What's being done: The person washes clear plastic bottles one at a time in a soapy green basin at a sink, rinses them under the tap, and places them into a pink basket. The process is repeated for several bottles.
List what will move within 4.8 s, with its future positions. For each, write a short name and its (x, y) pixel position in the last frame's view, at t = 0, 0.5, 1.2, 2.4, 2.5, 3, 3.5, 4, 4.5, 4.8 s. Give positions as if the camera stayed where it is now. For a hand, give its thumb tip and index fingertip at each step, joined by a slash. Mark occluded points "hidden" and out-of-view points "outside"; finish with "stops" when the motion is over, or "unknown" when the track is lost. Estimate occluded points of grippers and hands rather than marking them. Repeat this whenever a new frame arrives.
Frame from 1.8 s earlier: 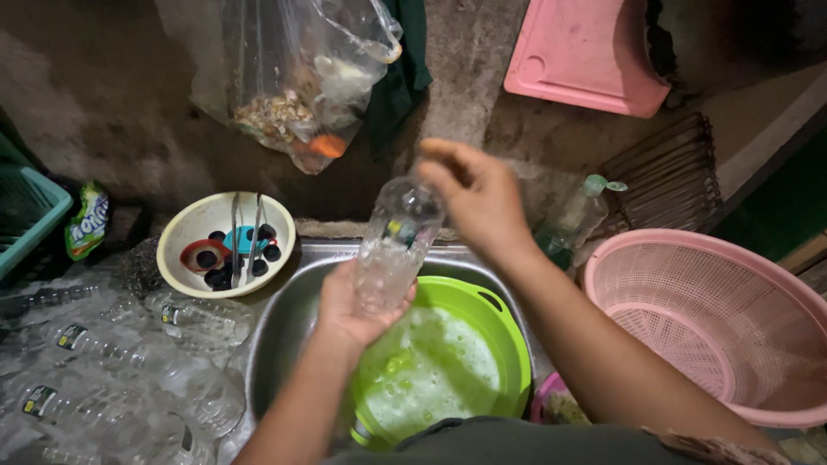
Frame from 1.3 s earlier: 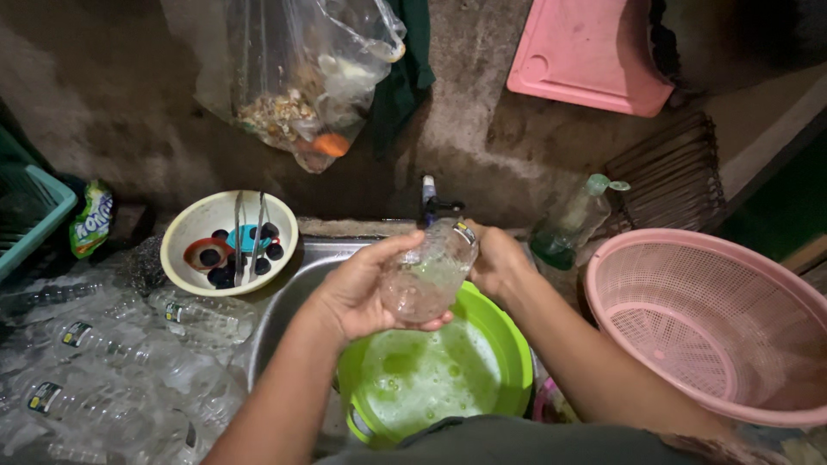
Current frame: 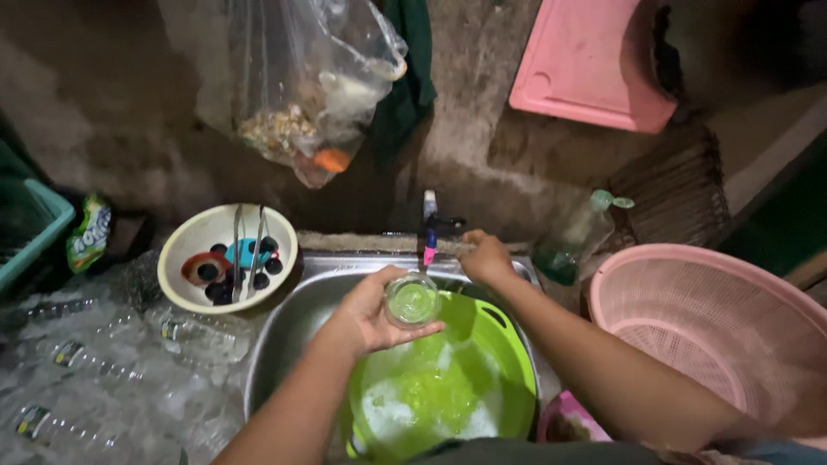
clear plastic bottle: (413, 300) (421, 292) (400, 270) (422, 281) (427, 280) (442, 290) (418, 283) (429, 299) stops
left hand: (405, 268)/(424, 281) (409, 269)/(424, 278) (424, 265)/(394, 289) (417, 261)/(427, 270) (415, 263)/(423, 276) (395, 266)/(396, 272) (426, 267)/(421, 280) (447, 316)/(421, 294) (439, 319)/(408, 295) (441, 310)/(419, 292)
right hand: (459, 254)/(466, 238) (454, 241)/(455, 213) (452, 249)/(456, 220) (438, 273)/(445, 264) (451, 279)/(456, 270) (477, 276)/(474, 288) (448, 282)/(436, 292) (455, 225)/(466, 218) (452, 218)/(465, 213) (462, 238)/(460, 237)

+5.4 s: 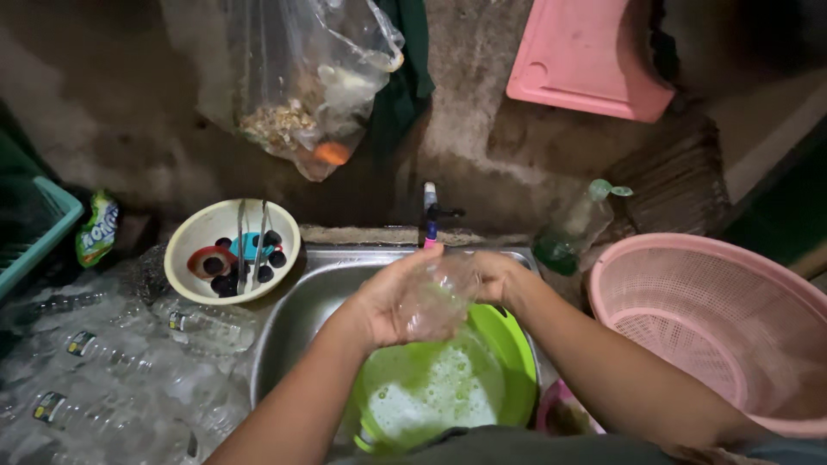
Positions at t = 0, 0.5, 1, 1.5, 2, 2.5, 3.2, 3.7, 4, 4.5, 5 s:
clear plastic bottle: (438, 294) (422, 273) (447, 267) (533, 266) (698, 275) outside (782, 314) (730, 343) (699, 361) (674, 363) (661, 357)
left hand: (433, 247)/(458, 271) (391, 253)/(425, 259) (441, 279)/(430, 237) (549, 287)/(511, 217) (701, 293)/(660, 223) (811, 319)/(788, 238) (749, 317)/(741, 266) (707, 333)/(693, 308) (677, 332)/(671, 329) (661, 330)/(657, 328) (662, 325)/(653, 323)
right hand: (447, 264)/(435, 265) (457, 290)/(428, 223) (451, 278)/(451, 210) (532, 283)/(532, 216) (702, 296)/(691, 224) outside (797, 328)/(787, 269) (759, 360)/(736, 305) (723, 380)/(699, 330) (693, 376)/(659, 340) (670, 369)/(642, 322)

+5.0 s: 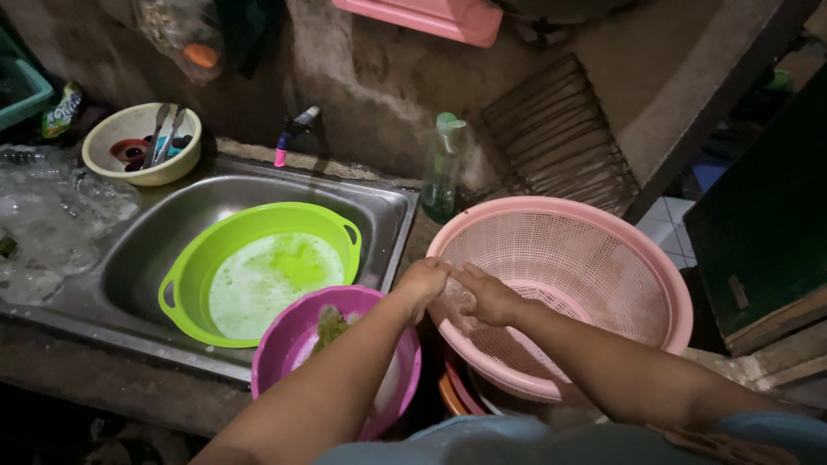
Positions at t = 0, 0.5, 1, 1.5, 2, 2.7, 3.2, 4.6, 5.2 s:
black tap handle: (298, 128) (298, 128) (298, 128) (298, 128) (298, 128) (298, 128) (298, 128) (310, 147) (300, 143)
left hand: (448, 265)/(453, 267) (447, 263)/(446, 261) (389, 231)/(362, 194) (286, 205)/(266, 167) (248, 195)/(230, 161) (198, 185)/(179, 152) (140, 158)/(125, 128) (259, 211)/(261, 213) (252, 210)/(257, 208)
right hand: (462, 315)/(449, 267) (459, 299)/(454, 256) (404, 233)/(417, 196) (297, 208)/(319, 171) (257, 199)/(280, 166) (206, 186)/(229, 152) (150, 155)/(184, 129) (317, 168)/(334, 145) (315, 166)/(328, 143)

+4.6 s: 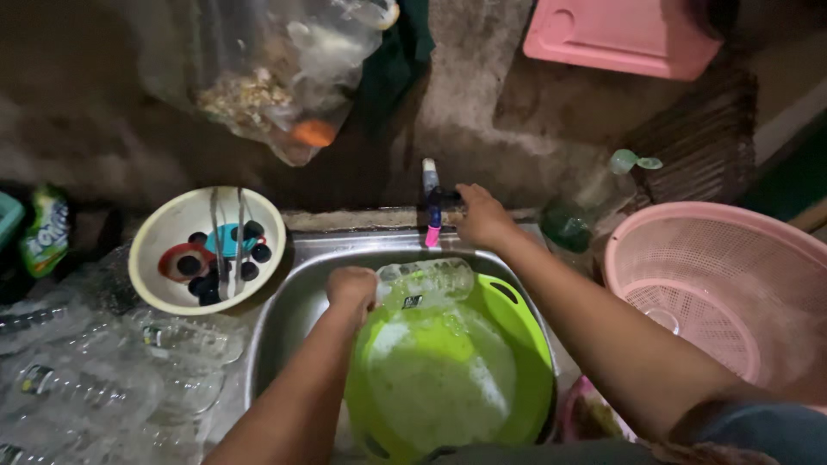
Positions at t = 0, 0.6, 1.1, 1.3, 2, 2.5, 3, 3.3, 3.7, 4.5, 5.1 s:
clear plastic bottle: (424, 284) (409, 275) (409, 276) (411, 275) (454, 265) (473, 256) (460, 270) (415, 270) (409, 282) (430, 310) (431, 309)
left hand: (372, 279)/(377, 282) (359, 279)/(367, 276) (360, 276)/(367, 276) (363, 278)/(369, 273) (413, 271)/(412, 270) (426, 266)/(434, 268) (411, 264)/(417, 267) (392, 242)/(392, 260) (400, 260)/(398, 266) (442, 291)/(424, 273) (444, 290)/(423, 268)
right hand: (454, 218)/(461, 185) (460, 219)/(464, 186) (462, 223)/(470, 195) (451, 258)/(461, 251) (488, 239)/(490, 239) (510, 238)/(509, 233) (496, 247)/(496, 252) (456, 260)/(454, 259) (449, 287)/(452, 270) (446, 269)/(439, 262) (450, 268)/(440, 263)

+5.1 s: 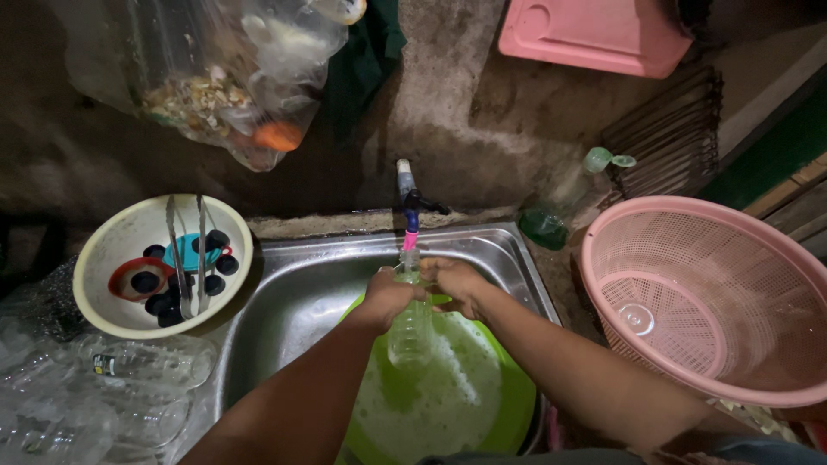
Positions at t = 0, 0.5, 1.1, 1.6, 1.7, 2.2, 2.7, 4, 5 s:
clear plastic bottle: (410, 316) (411, 317) (412, 306) (412, 303) (411, 304) (405, 308) (407, 323) (389, 220) (378, 251)
left hand: (422, 296)/(399, 273) (424, 293)/(400, 272) (423, 281)/(413, 267) (425, 279)/(403, 262) (426, 278)/(410, 264) (420, 285)/(404, 267) (420, 308)/(399, 273) (322, 162)/(292, 138) (271, 249)/(350, 235)
right hand: (428, 273)/(417, 268) (426, 271)/(417, 267) (434, 238)/(430, 238) (439, 205)/(438, 207) (439, 205)/(437, 209) (441, 198)/(450, 203) (414, 258)/(425, 244) (459, 235)/(427, 224) (449, 166)/(462, 123)

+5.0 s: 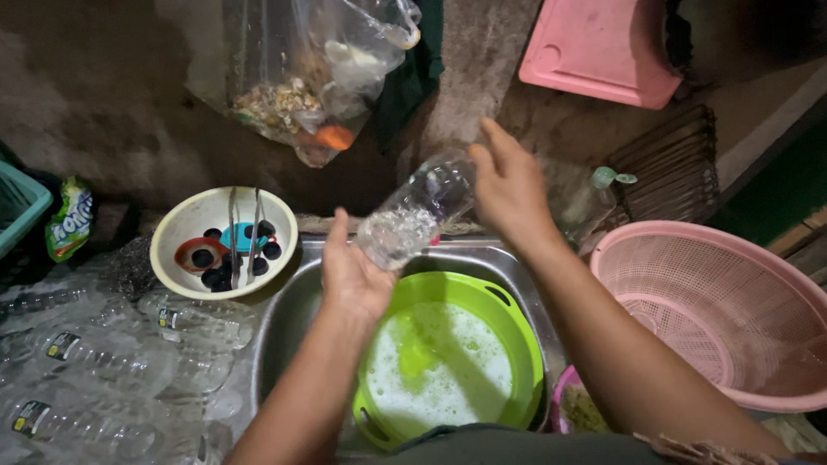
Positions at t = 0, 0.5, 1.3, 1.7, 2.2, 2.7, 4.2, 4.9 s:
clear plastic bottle: (416, 213) (441, 201) (410, 216) (414, 196) (423, 203) (399, 224) (401, 209) (418, 175)
left hand: (337, 204)/(393, 205) (446, 130)/(409, 106) (343, 232)/(390, 233) (338, 178)/(337, 168) (431, 159)/(399, 120) (360, 232)/(378, 232) (350, 217)/(391, 225) (409, 155)/(375, 104)
right hand: (475, 147)/(486, 118) (469, 224)/(447, 215) (446, 158)/(444, 121) (490, 150)/(480, 175) (458, 238)/(437, 234) (435, 153)/(438, 140) (443, 144)/(456, 126) (445, 234)/(430, 229)

